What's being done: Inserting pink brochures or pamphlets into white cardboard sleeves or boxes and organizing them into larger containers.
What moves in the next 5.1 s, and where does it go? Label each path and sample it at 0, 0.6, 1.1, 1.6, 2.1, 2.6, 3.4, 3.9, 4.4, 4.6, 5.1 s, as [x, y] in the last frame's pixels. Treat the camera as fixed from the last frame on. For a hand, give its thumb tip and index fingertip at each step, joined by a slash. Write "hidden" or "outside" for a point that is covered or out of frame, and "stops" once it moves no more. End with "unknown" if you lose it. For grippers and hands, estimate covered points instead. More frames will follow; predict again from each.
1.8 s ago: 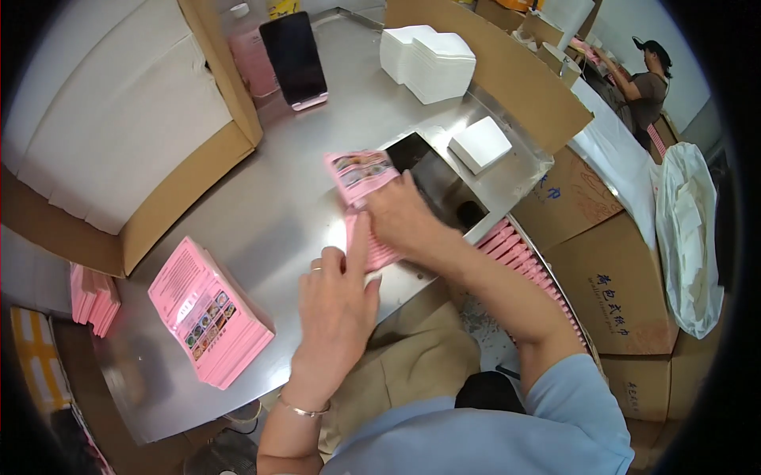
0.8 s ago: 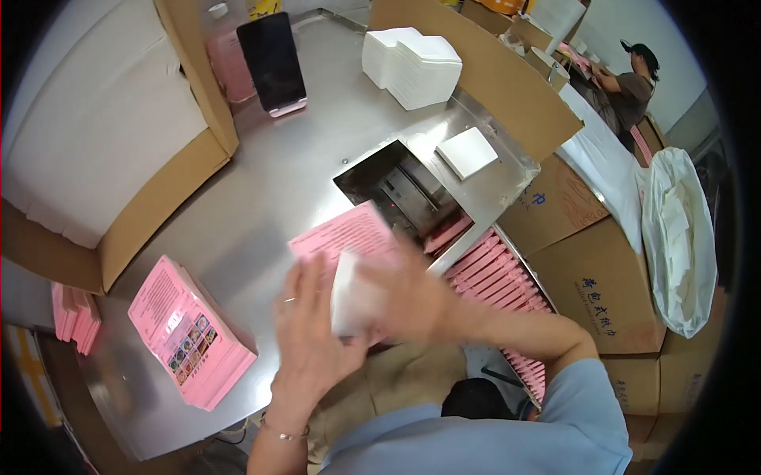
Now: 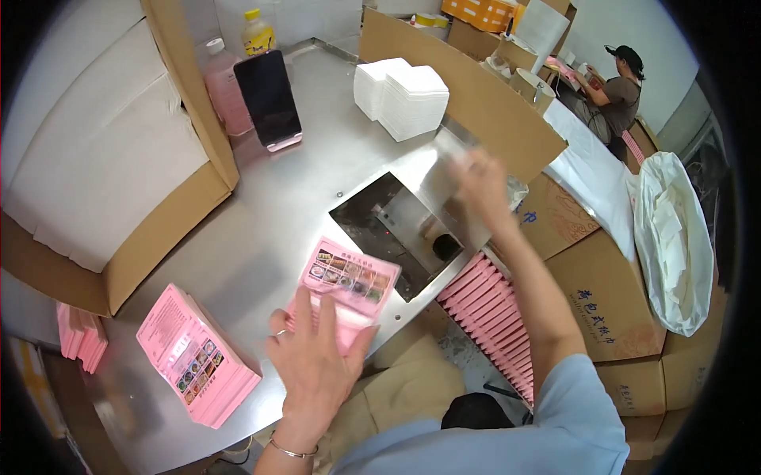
pink printed sleeve: [342, 297] [351, 299] [356, 300] [334, 255] [409, 234] [409, 234] hidden hidden hidden hidden hidden
pink printed sleeve: hidden hidden hidden hidden [179, 344] [187, 345] [349, 303] [319, 286] [351, 293] [351, 299] [346, 245]
white tissue stack: [415, 102] [415, 102] [415, 102] [415, 102] [399, 108] [453, 180] stops
white tissue stack: [375, 85] [375, 85] [375, 85] [375, 85] [366, 89] [417, 153] [427, 140] stops
folded white tissues: [345, 312] [363, 305] [373, 305] hidden hidden hidden hidden hidden hidden hidden hidden
folded white tissues: [453, 145] [397, 84] [406, 81] hidden hidden hidden hidden hidden hidden hidden hidden
left hand: [361, 333]/[324, 302] [372, 325]/[337, 296] [367, 322]/[342, 305] [375, 338]/[344, 279] [192, 382]/[170, 364] [187, 378]/[186, 372] [347, 336]/[338, 322] [362, 325]/[325, 283] [369, 329]/[336, 299] [364, 326]/[338, 297] [356, 332]/[344, 276]
right hand: [450, 164]/[452, 162] [400, 94]/[411, 95] [418, 94]/[410, 79] [344, 279]/[331, 256] [395, 64]/[394, 68] [411, 117]/[426, 127] [465, 180]/[462, 151] [357, 310]/[343, 299] [461, 171]/[463, 171] [467, 177]/[464, 161] [350, 268]/[341, 249]

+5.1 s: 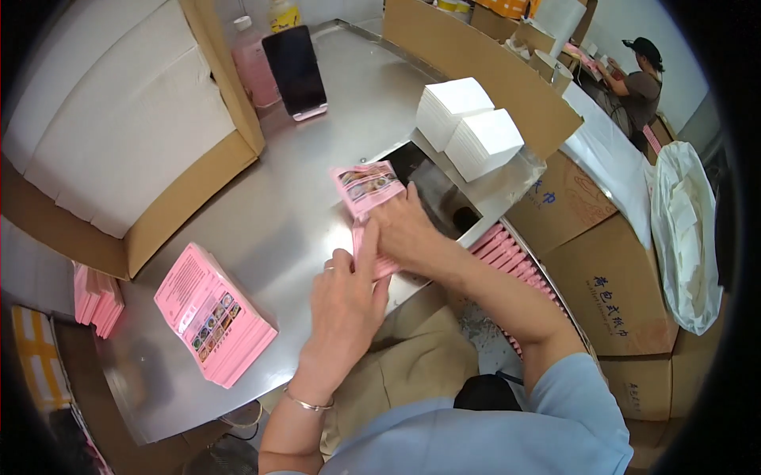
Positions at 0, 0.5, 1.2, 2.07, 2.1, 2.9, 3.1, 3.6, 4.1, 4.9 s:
pink printed sleeve: [372, 211] [442, 205] hidden hidden hidden hidden hidden hidden hidden hidden
pink printed sleeve: hidden [214, 307] [370, 269] [364, 263] [367, 262] [385, 264] [369, 250] [404, 213] [443, 209] hidden
pink printed sleeve: hidden hidden hidden hidden hidden hidden hidden [211, 305] [347, 274] [361, 239]
folded white tissues: hidden hidden [487, 131] [358, 281] [364, 283] hidden hidden hidden hidden hidden
folded white tissues: hidden hidden hidden hidden hidden [488, 139] [374, 295] hidden hidden hidden
left hand: [377, 295]/[369, 236] [205, 337]/[196, 319] [374, 287]/[370, 262] [376, 285]/[351, 252] [379, 285]/[352, 253] [386, 292]/[366, 261] [370, 303]/[358, 255] [269, 331]/[261, 310] [337, 300]/[341, 283] [389, 292]/[362, 239]
right hand: [375, 235]/[366, 217] [478, 150]/[483, 142] [488, 146]/[487, 143] [477, 155]/[485, 147] [477, 155]/[484, 150] [482, 165]/[479, 142] [396, 298]/[381, 281] [429, 212]/[434, 211] [479, 155]/[481, 151] [363, 270]/[351, 258]

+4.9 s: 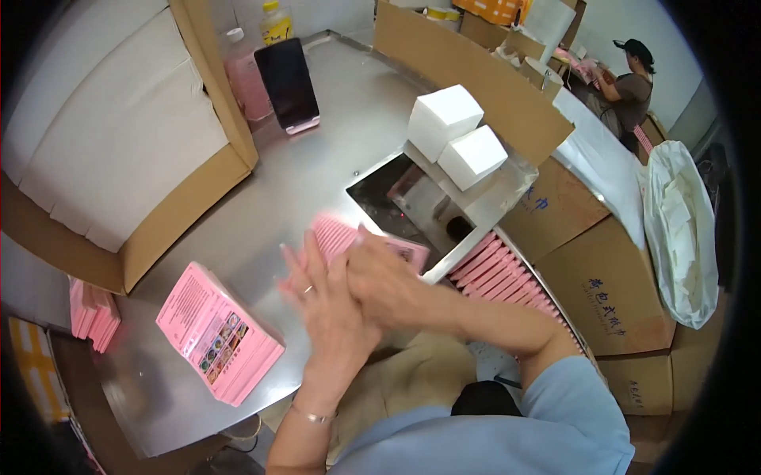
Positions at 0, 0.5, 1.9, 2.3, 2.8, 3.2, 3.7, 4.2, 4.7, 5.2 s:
pink printed sleeve: [357, 249] [371, 261] [443, 217] hidden hidden hidden hidden hidden hidden hidden
pink printed sleeve: hidden hidden [369, 269] [369, 226] [342, 267] [378, 277] [403, 218] [437, 209] hidden hidden
pink printed sleeve: hidden hidden hidden hidden hidden hidden [216, 329] [220, 325] [369, 258] [370, 270]
folded white tissues: hidden hidden hidden hidden hidden hidden hidden [469, 156] [380, 266] [371, 291]
left hand: [386, 302]/[359, 249] [379, 300]/[351, 273] [366, 303]/[370, 280] [386, 299]/[360, 254] [348, 297]/[317, 265] [376, 316]/[360, 276] [349, 335]/[350, 294] [217, 346]/[210, 327] [386, 315]/[361, 265] [393, 297]/[358, 260]
right hand: [360, 280]/[348, 269] [472, 163]/[474, 164] [470, 167]/[473, 161] [337, 315]/[333, 298] [443, 176]/[448, 176] [443, 219]/[431, 194] [399, 221]/[403, 224] [464, 173]/[468, 166] [380, 309]/[370, 290] [467, 181]/[474, 175]

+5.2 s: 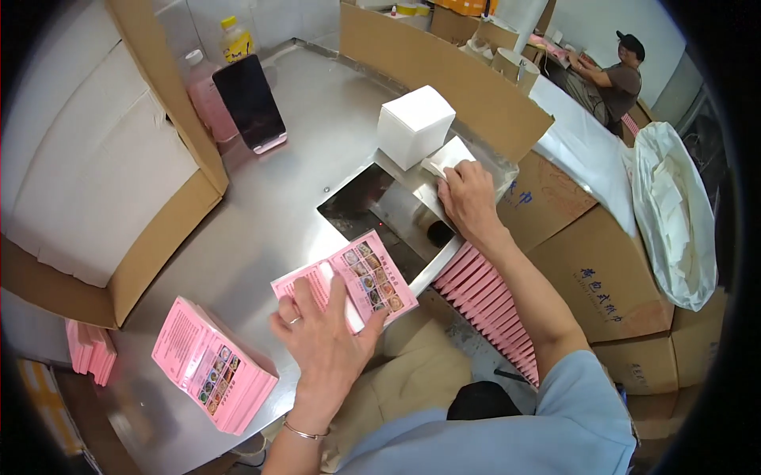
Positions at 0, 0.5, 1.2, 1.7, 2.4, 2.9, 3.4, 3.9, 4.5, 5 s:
pink printed sleeve: [346, 289] [355, 283] [373, 226] [410, 219] hidden hidden hidden hidden hidden hidden
pink printed sleeve: hidden hidden [202, 357] [180, 351] [218, 315] [343, 307] [326, 289] [339, 296] [361, 233] [418, 220]
folded white tissues: hidden hidden hidden [439, 177] [402, 118] [340, 288] [322, 283] [360, 296] hidden hidden
left hand: [373, 312]/[333, 278] [366, 310]/[338, 284] [278, 365]/[237, 335] [183, 367]/[169, 357] [241, 349]/[237, 344] [350, 340]/[333, 305] [356, 329]/[320, 297] [360, 328]/[334, 295] [329, 341]/[306, 289] [189, 370]/[179, 357]
right hand: [442, 182]/[449, 175] [452, 177]/[448, 162] [380, 233]/[386, 231] [442, 187]/[445, 184] [407, 130]/[414, 126] [378, 287]/[357, 267] [385, 185]/[382, 168] [418, 133]/[414, 122] [365, 234]/[361, 227] [408, 153]/[412, 124]

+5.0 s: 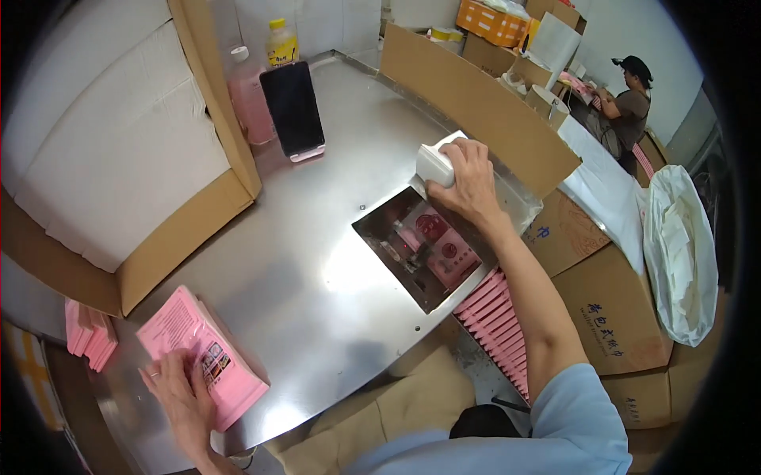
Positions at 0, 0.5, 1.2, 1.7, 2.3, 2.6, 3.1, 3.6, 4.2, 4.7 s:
pink printed sleeve: [194, 350] [336, 315] [374, 312] [349, 302] [334, 311] [344, 309] [353, 312] [400, 245] [445, 254] hidden
pink printed sleeve: hidden hidden hidden hidden hidden hidden hidden [201, 350] [330, 313] [354, 304]
white tissue stack: [440, 163] [470, 187] stops
folded white tissues: hidden [457, 174] [371, 354] [382, 280] [332, 316] hidden hidden hidden hidden hidden
folded white tissues: hidden hidden hidden hidden hidden [472, 167] [352, 362] hidden hidden hidden
folded white tissues: hidden hidden hidden hidden hidden hidden hidden hidden [465, 172] [363, 348]
left hand: [191, 370]/[183, 355] [343, 345]/[340, 333] [369, 361]/[346, 314] [361, 352]/[338, 308] [359, 346]/[324, 307] [370, 343]/[334, 309] [350, 361]/[326, 314] [309, 379]/[316, 362] [337, 345]/[334, 326] [358, 356]/[331, 309]
right hand: [437, 177]/[445, 149] [458, 179]/[464, 184] [383, 359]/[361, 346] [397, 314]/[367, 295] [434, 223]/[440, 199] [462, 187]/[465, 184] [359, 353]/[340, 335] [416, 255]/[416, 253] [466, 187]/[467, 187] [381, 346]/[365, 332]

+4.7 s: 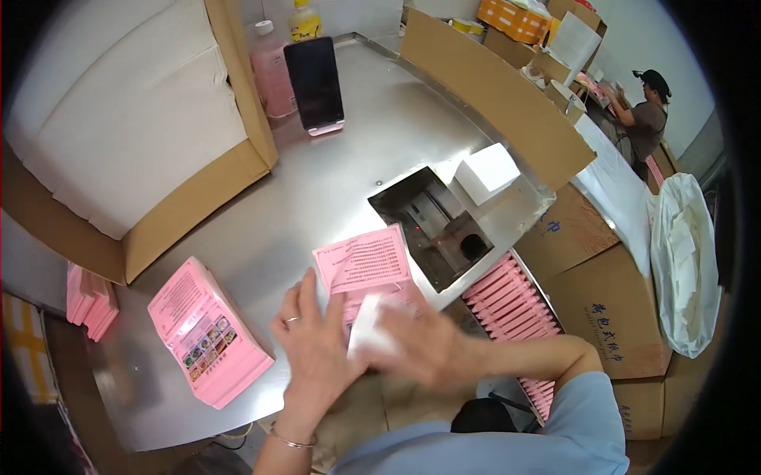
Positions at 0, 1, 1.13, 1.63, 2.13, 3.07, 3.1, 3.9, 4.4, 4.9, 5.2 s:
pink printed sleeve: [366, 283] [387, 300] [373, 273] [417, 241] [417, 241] hidden hidden hidden hidden hidden hidden
pink printed sleeve: hidden hidden hidden [202, 320] [369, 289] [383, 300] [380, 300] [383, 298] [374, 265] [365, 292] [398, 299]
folded white tissues: hidden [424, 220] [380, 316] hidden hidden hidden hidden hidden hidden hidden hidden
folded white tissues: hidden hidden hidden hidden [483, 167] [507, 147] [518, 142] [490, 171] hidden hidden hidden
left hand: [367, 336]/[344, 286] [386, 334]/[372, 291] [381, 336]/[366, 277] [229, 356]/[221, 343] [368, 321]/[361, 298] [382, 320]/[384, 310] [381, 320]/[383, 311] [380, 319]/[384, 300] [388, 329]/[357, 275] [388, 323]/[358, 283] [387, 336]/[379, 297]
right hand: [390, 327]/[376, 310] [440, 264]/[425, 241] [389, 336]/[373, 320] [440, 220]/[445, 212] [484, 180]/[481, 164] [499, 179]/[488, 157] [511, 173]/[503, 151] [496, 186]/[494, 171] [376, 293]/[370, 281] [488, 191]/[493, 189] [493, 207]/[489, 181]

